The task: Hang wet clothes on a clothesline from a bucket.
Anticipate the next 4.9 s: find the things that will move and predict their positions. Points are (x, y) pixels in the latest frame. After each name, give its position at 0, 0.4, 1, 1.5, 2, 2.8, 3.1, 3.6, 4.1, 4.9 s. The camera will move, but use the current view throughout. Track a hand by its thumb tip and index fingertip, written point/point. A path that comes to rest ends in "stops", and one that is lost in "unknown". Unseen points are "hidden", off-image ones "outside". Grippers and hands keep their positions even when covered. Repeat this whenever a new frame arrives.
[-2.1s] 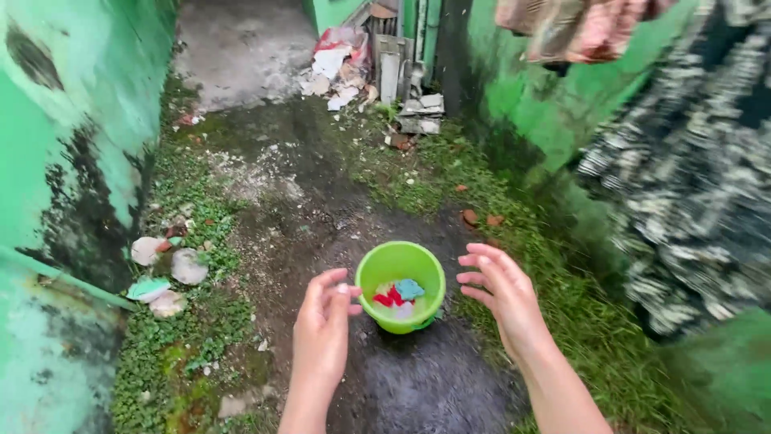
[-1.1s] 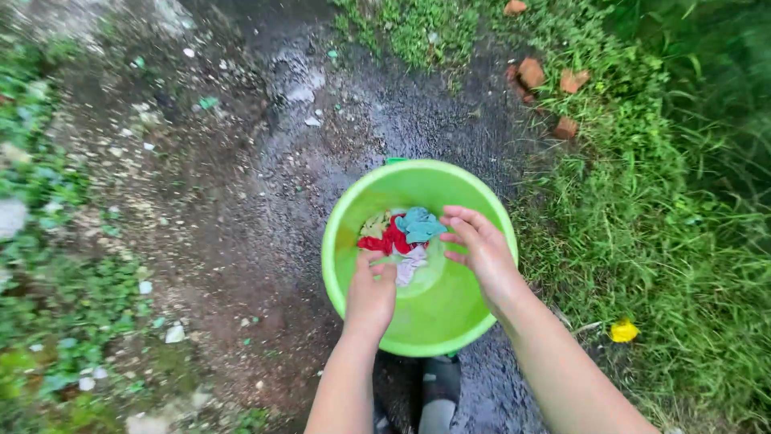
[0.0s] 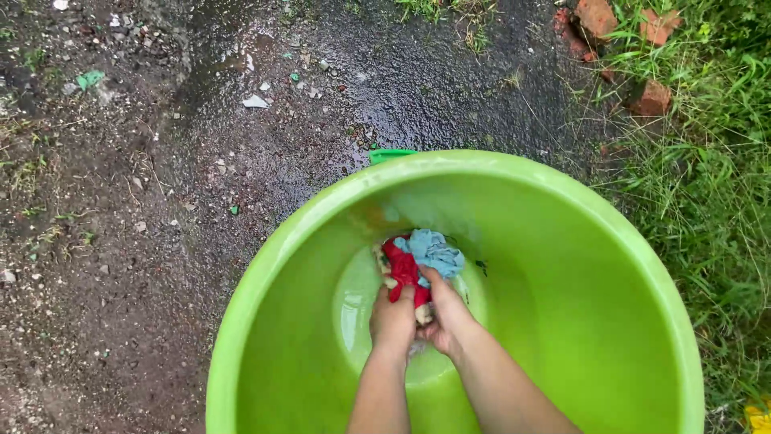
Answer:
light blue tank top: (434, 252) (476, 257) hidden hidden hidden hidden hidden hidden hidden hidden
red garment: (404, 271) (462, 291) outside hidden hidden hidden hidden hidden hidden hidden
yellow floral garment: (404, 299) (434, 293) outside hidden hidden hidden hidden hidden hidden hidden
left hand: (409, 287)/(382, 279) (481, 324)/(435, 294) outside unknown
right hand: (425, 265)/(412, 275) (483, 279)/(444, 286) outside unknown

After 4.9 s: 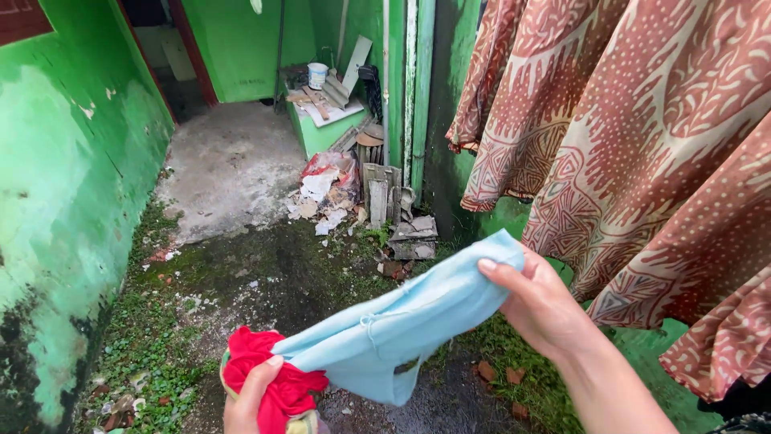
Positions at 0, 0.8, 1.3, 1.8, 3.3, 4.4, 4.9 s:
light blue tank top: (398, 328) (486, 329) (516, 345) (534, 390) hidden hidden hidden
pale pink underwear: hidden (316, 412) (326, 369) (338, 319) hidden hidden hidden
red garment: (271, 376) (273, 355) (438, 367) (419, 309) hidden hidden hidden
yellow floral garment: (259, 398) (249, 361) (430, 332) (432, 288) hidden hidden hidden
left hand: (270, 362)/(276, 340) (281, 330)/(270, 310) (444, 387)/(471, 336) (418, 309)/(444, 286) unknown
right hand: (486, 263)/(474, 250) (505, 225)/(497, 234) (500, 270)/(515, 270) (645, 393)/(688, 363) unknown

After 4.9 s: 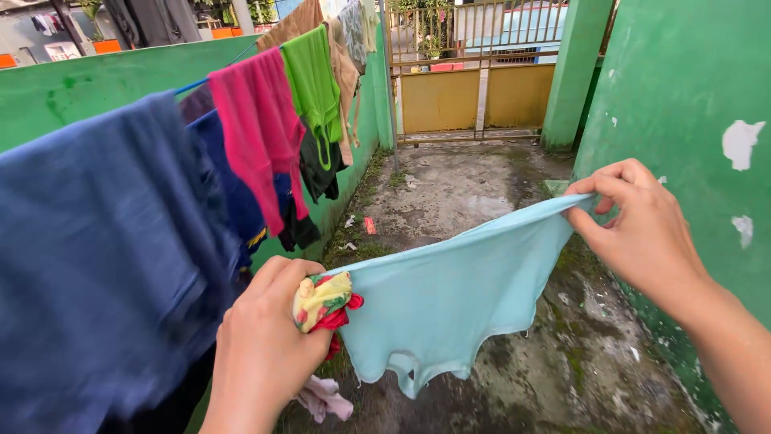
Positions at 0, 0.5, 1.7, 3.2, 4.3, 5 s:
light blue tank top: (446, 301) (450, 197) (412, 83) (371, 16) (323, 27) (344, 14)
pale pink underwear: (323, 398) hidden hidden (371, 36) (323, 45) hidden
red garment: (335, 319) (376, 196) (392, 89) outside outside (362, 8)
yellow floral garment: (320, 299) (368, 183) (384, 84) outside outside (360, 1)
left hand: (329, 314)/(320, 268) (373, 194)/(368, 164) (386, 95)/(379, 71) outside outside (357, 3)/outside
right hand: (572, 211)/(571, 196) (548, 146)/(549, 139) (436, 54)/(434, 50) outside outside outside

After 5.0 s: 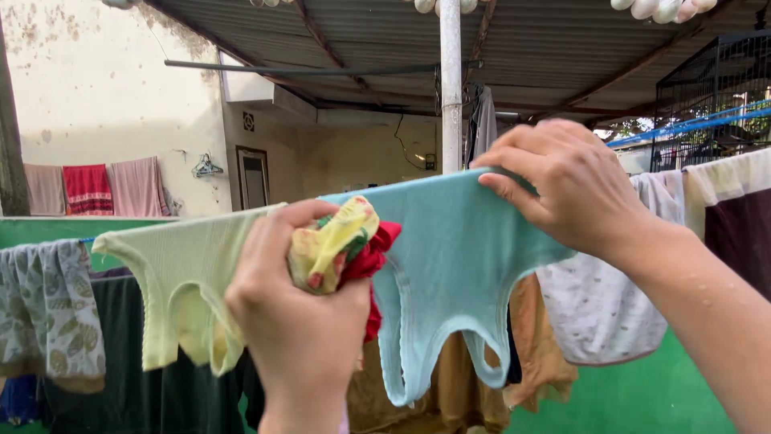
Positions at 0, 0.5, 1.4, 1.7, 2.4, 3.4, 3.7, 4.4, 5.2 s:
light blue tank top: (446, 259) (460, 251) stops
red garment: (371, 265) (423, 402) outside outside outside outside outside outside outside
yellow floral garment: (331, 245) (376, 360) (342, 410) outside outside outside outside outside outside
left hand: (358, 248)/(335, 217) (430, 369)/(398, 327) (368, 404)/(364, 392) outside/(436, 390) outside/(503, 433) outside outside outside outside
right hand: (483, 191)/(488, 173) outside/(425, 355) (535, 356)/(503, 374) (509, 386)/(515, 419) (658, 378)/(618, 402) (646, 425)/(610, 416) outside/(623, 422) outside outside

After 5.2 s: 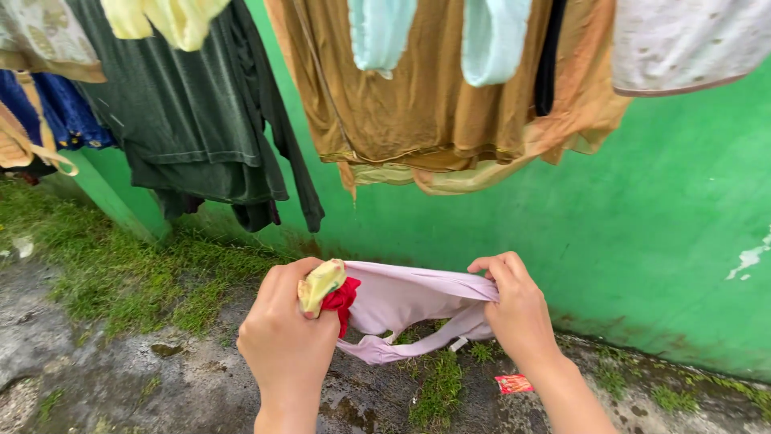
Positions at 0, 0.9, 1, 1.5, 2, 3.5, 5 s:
pale pink underwear: (410, 304) (416, 317) (438, 320) (471, 287) (476, 295) (488, 320) (434, 292)
red garment: (341, 300) (350, 310) (377, 334) (424, 366) (428, 354) (385, 314) (313, 236)
yellow floral garment: (320, 285) (351, 278) (377, 296) (438, 329) (442, 313) (389, 279) (302, 188)
left hand: (320, 296)/(314, 267) (357, 300)/(367, 261) (394, 316)/(406, 271) (446, 368)/(474, 306) (454, 360)/(468, 312) (406, 313)/(418, 292) (334, 222)/(336, 204)
right hand: (497, 295)/(478, 267) (440, 248)/(428, 252) (445, 252)/(430, 254) (495, 284)/(458, 263) (485, 293)/(448, 266) (459, 259)/(448, 270) (520, 312)/(500, 319)

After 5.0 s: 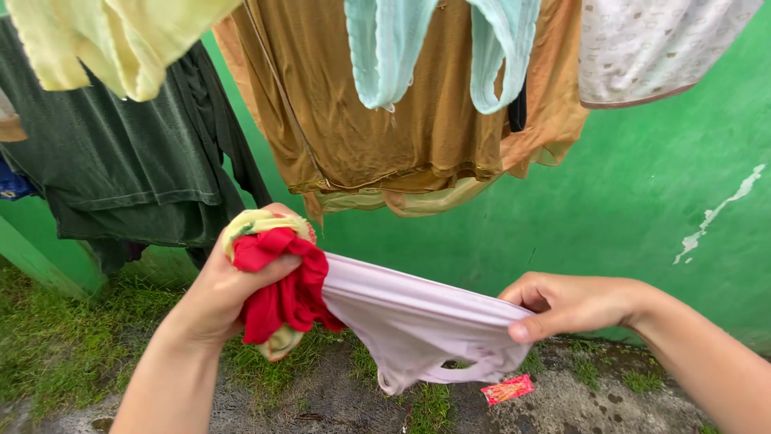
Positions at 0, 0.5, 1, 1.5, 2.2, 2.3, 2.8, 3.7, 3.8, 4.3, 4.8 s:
pale pink underwear: (422, 325) (405, 314) (458, 235) (623, 155) outside outside outside hidden hidden hidden hidden
red garment: (283, 283) (230, 297) (298, 249) (423, 164) outside outside outside (384, 77) (396, 190) (423, 304) outside
yellow floral garment: (265, 229) (202, 237) (287, 226) (395, 122) hidden hidden outside (349, 100) (373, 202) (341, 290) outside
left hand: (306, 264)/(306, 243) (249, 267)/(252, 252) (274, 256)/(287, 219) (390, 161)/(414, 73) unknown
right hand: (511, 335)/(488, 341) (522, 289)/(532, 298) (618, 192)/(632, 196) outside unknown

